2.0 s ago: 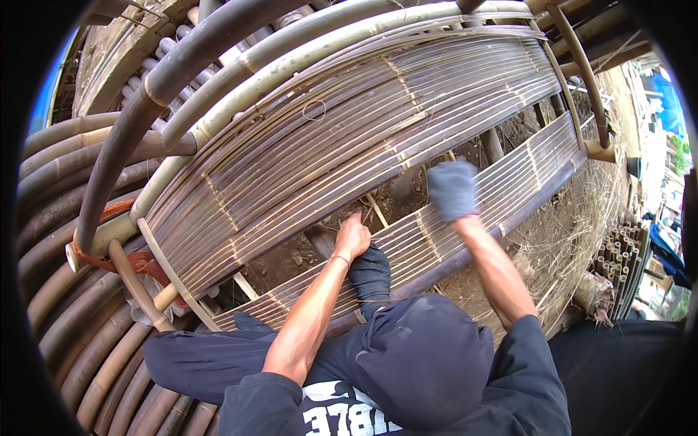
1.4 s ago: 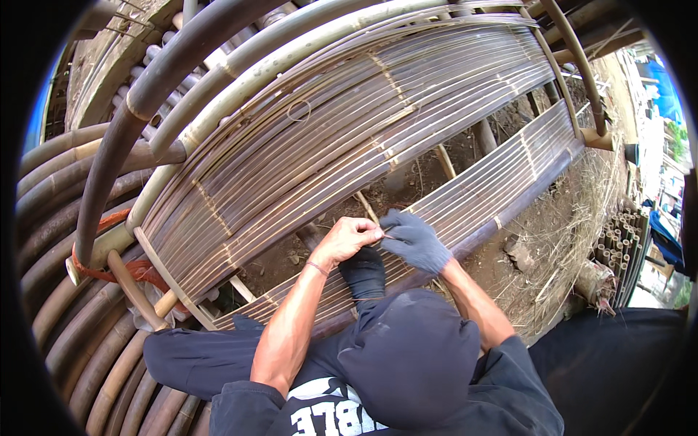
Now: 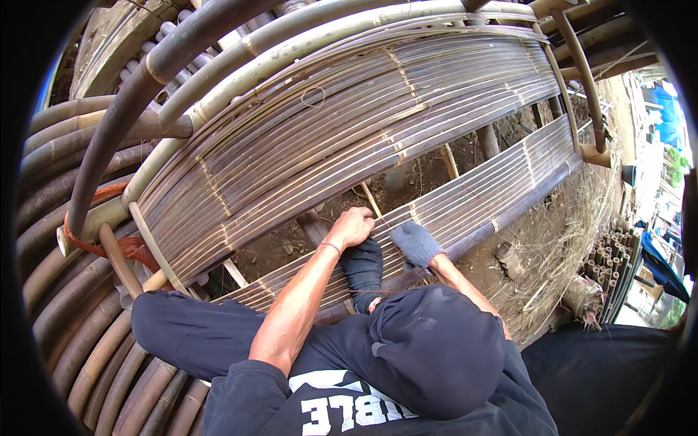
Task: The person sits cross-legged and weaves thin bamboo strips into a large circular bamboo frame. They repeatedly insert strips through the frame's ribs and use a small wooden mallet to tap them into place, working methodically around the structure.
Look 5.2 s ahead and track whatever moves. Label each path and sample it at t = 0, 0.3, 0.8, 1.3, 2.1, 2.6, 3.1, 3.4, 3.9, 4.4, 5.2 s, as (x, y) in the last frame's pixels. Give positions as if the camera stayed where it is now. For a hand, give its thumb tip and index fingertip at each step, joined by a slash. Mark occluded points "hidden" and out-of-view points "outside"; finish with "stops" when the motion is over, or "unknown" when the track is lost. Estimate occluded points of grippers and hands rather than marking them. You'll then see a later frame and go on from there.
thin reddish binding strip: (384, 227) (389, 235) (404, 229) (390, 257) (400, 241) (395, 218) (393, 213) (387, 232) (396, 231) hidden hidden
left hand: (373, 220)/(371, 215) (379, 229)/(378, 217) (393, 236)/(391, 231) (399, 286)/(403, 279) (444, 267)/(440, 264) (376, 222)/(374, 218) (376, 221)/(374, 216) (372, 225)/(372, 222) (365, 228)/(363, 219) (195, 50)/(194, 29) (174, 22)/(162, 24)
right hand: (393, 236)/(399, 238) (405, 237)/(414, 235) (437, 230)/(439, 227) (407, 256)/(417, 256) (395, 223)/(397, 225) (425, 215)/(434, 219) (445, 183)/(430, 190) (392, 248)/(398, 252) (413, 246)/(415, 254) (494, 308)/(494, 316) (484, 216)/(494, 206)

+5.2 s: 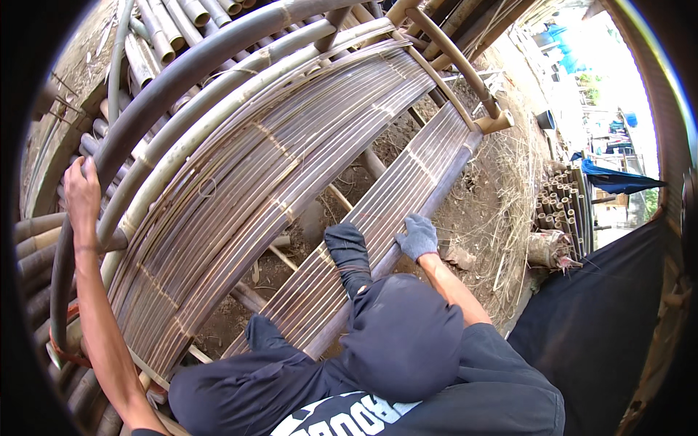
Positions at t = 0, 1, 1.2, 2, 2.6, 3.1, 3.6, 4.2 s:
thin reddish binding strip: hidden (341, 216) (344, 216) (406, 222) (359, 219) (368, 233) (374, 226) (377, 226)
left hand: (91, 154)/(83, 155) (342, 216)/(335, 207) (342, 218)/(340, 222) (349, 214)/(345, 217) (346, 220)/(343, 220) (349, 223)/(345, 225) (364, 233)/(348, 228) (320, 127)/(316, 115)
right hand: (401, 232)/(407, 220) (349, 212)/(350, 212) (351, 210)/(351, 209) (527, 228)/(528, 233) (385, 224)/(388, 210) (378, 221)/(384, 225) (391, 228)/(400, 231) (406, 227)/(412, 235)

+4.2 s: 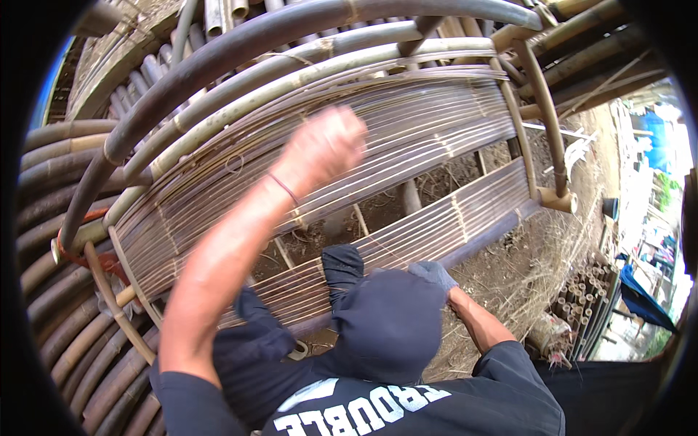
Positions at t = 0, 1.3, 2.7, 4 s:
thin reddish binding strip: hidden hidden (457, 175) (515, 211)
left hand: (356, 146)/(357, 131) (217, 31)/(208, 33) (458, 179)/(455, 180) (464, 186)/(456, 172)
right hand: (413, 268)/(416, 276) (503, 211)/(506, 210) (466, 175)/(461, 173) (566, 263)/(580, 256)

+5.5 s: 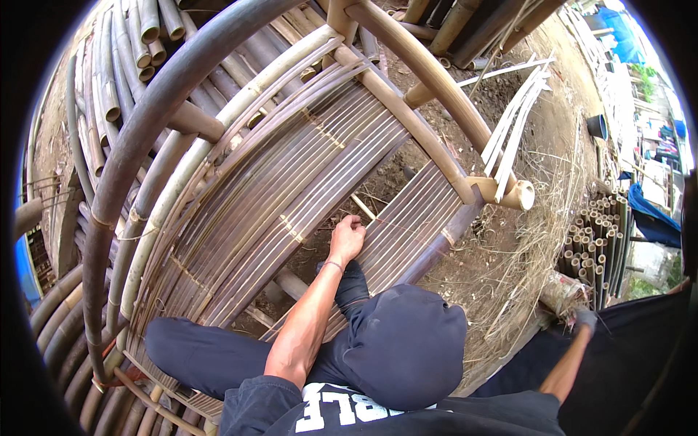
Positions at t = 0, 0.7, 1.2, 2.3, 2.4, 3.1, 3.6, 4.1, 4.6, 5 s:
thin reddish binding strip: (447, 254) (358, 224) (391, 209) (390, 212) (394, 215) (391, 220) stops
left hand: (359, 225)/(357, 217) (349, 229)/(348, 226) (393, 224)/(395, 197) (382, 229)/(377, 197) (391, 230)/(387, 186) (384, 215)/(388, 215) (387, 221)/(389, 224) (384, 223)/(385, 220) (383, 221)/(383, 216) (380, 220)/(379, 223)
right hand: (586, 302)/(597, 306) (370, 211)/(382, 209) (397, 216)/(395, 210) (404, 210)/(403, 206) (401, 212)/(402, 209) (397, 225)/(401, 228) (398, 220)/(391, 209) (389, 225)/(392, 223) (389, 222)/(388, 226) (399, 224)/(397, 219)

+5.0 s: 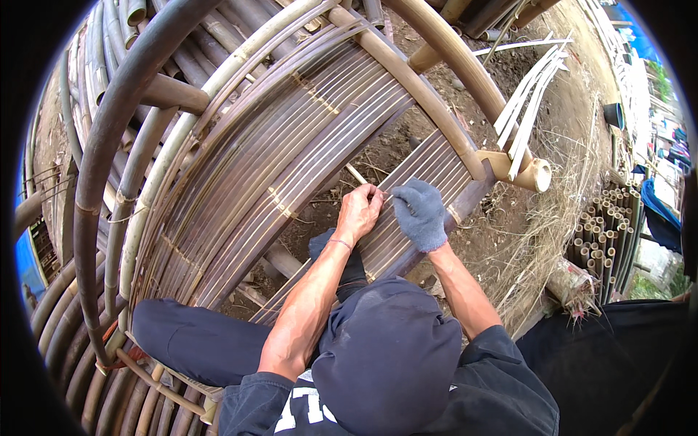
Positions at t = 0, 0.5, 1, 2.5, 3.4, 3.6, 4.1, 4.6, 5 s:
long dark bamboo slat: (236, 272) (236, 272) (236, 272) (236, 272) (236, 272) (236, 272) (236, 272) (233, 279) (217, 314)
thin reddish binding strip: (387, 196) (385, 197) (399, 195) (383, 210) (385, 192) (386, 215) (396, 213) hidden hidden
left hand: (379, 193)/(379, 196) (384, 199)/(380, 200) (392, 197)/(389, 197) (380, 223)/(369, 204) (388, 220)/(368, 200) (385, 220)/(369, 201) (386, 220)/(370, 199) (290, 256)/(280, 243) (272, 262)/(264, 262)
right hand: (399, 199)/(397, 193) (391, 205)/(394, 201) (410, 186)/(418, 188) (388, 207)/(395, 204) (396, 181)/(401, 189) (394, 222)/(401, 227) (417, 235)/(424, 238) (496, 263)/(502, 265) (431, 166)/(430, 161)

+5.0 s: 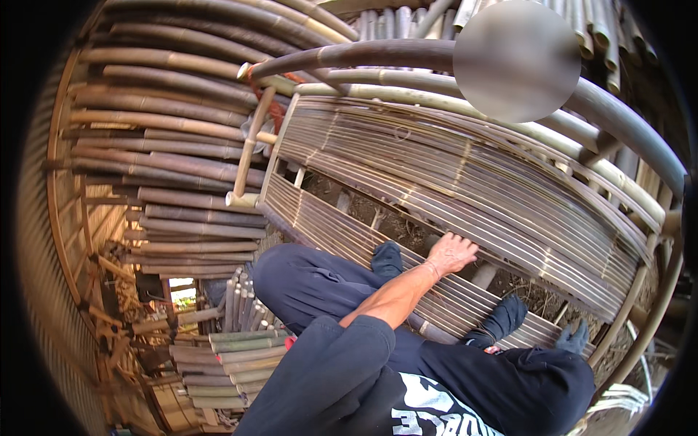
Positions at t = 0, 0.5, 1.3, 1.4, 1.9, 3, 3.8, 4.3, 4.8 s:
long dark bamboo slat: (420, 221) (428, 238) (457, 266) (458, 269) (428, 255) (470, 273) stops
thin reddish binding strip: hidden hidden hidden hidden hidden (542, 310) (549, 310) (546, 333) (519, 378)
left hand: (474, 259)/(468, 249) (476, 268)/(465, 260) (446, 265)/(435, 253) (444, 262)/(441, 250) (427, 291)/(434, 260) (540, 308)/(546, 294) (542, 315)/(538, 314) (546, 305)/(543, 304) (542, 307)/(548, 285)
right hand: (566, 352)/(567, 349) (588, 328)/(591, 324) (576, 319)/(574, 327) (577, 322)/(577, 329) (550, 347)/(556, 349) (545, 307)/(543, 309) (553, 317)/(559, 313) (558, 369)/(554, 373) outside

